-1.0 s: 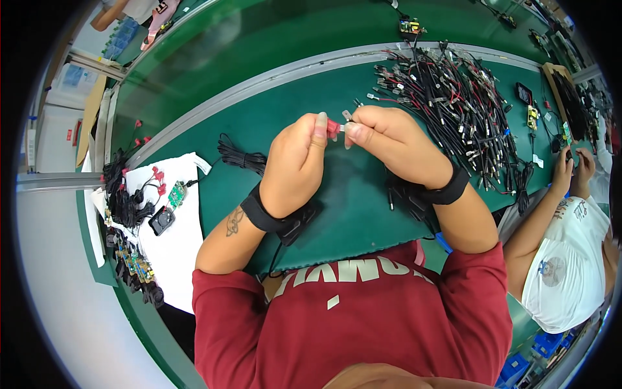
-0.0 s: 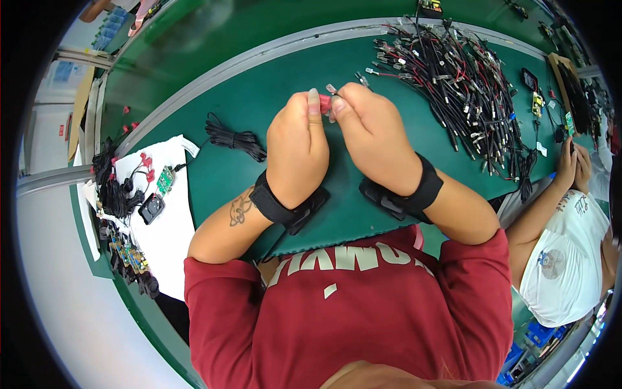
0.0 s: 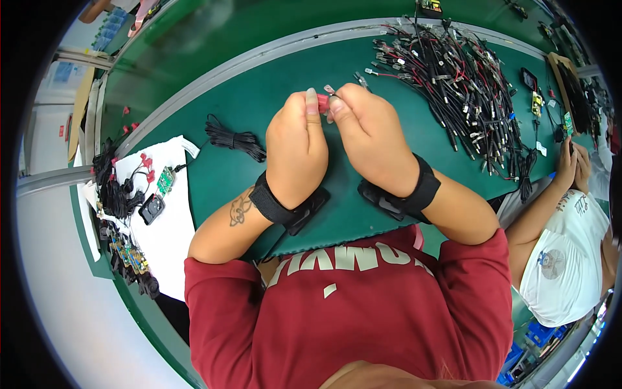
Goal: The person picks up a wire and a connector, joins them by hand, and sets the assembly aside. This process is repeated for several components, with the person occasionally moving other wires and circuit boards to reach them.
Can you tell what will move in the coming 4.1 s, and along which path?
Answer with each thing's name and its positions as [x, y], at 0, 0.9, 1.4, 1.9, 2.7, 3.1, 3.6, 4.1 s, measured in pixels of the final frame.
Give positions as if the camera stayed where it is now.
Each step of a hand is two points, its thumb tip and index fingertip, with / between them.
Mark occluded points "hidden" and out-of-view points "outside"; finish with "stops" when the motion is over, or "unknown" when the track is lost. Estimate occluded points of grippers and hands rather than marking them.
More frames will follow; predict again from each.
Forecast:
coiled black cable with red connectors and green circuit board: [236, 139] [237, 142] [239, 145] [243, 148] [262, 96] [183, 41] outside outside
short black wire with metal terminals: [332, 94] [333, 101] [332, 104] [338, 106] outside outside stops
short black wire with metal terminals: [374, 127] [374, 127] [374, 127] [374, 127] [374, 127] [374, 127] [341, 106] [405, 173]
coiled black cable with red connectors and yellow circuit board: hidden hidden hidden hidden hidden hidden [129, 204] [161, 223]
left hand: [317, 100]/[319, 108] [309, 80]/[328, 100] [309, 86]/[328, 105] [323, 96]/[331, 106] [219, 128]/[219, 93] [124, 32]/[114, 7] [135, 201]/[138, 191] [89, 198]/[88, 183]
right hand: [337, 102]/[342, 114] [347, 108]/[353, 119] [344, 110]/[352, 112] [349, 111]/[355, 120] outside outside [369, 94]/[358, 93] [392, 93]/[380, 91]

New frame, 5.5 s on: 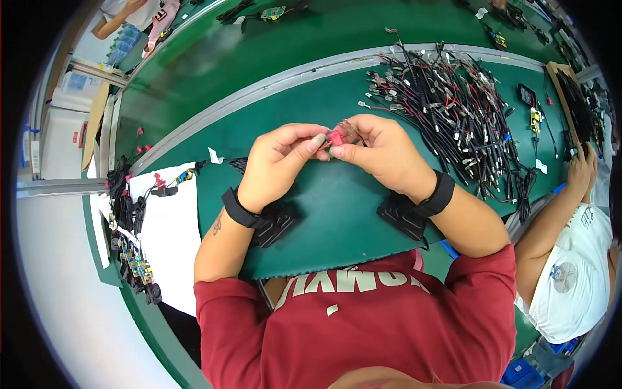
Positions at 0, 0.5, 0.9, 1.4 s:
short black wire with metal terminals: [350, 131] [332, 139] stops
coiled black cable with red connectors and yellow circuit board: [240, 165] [239, 167] [319, 136] [318, 139]
left hand: [316, 138]/[322, 128] [319, 141]/[327, 139] [303, 135]/[319, 139] [303, 131]/[321, 148]
right hand: [334, 154]/[332, 137] [339, 141]/[339, 135] [340, 144]/[341, 145] [342, 146]/[351, 150]

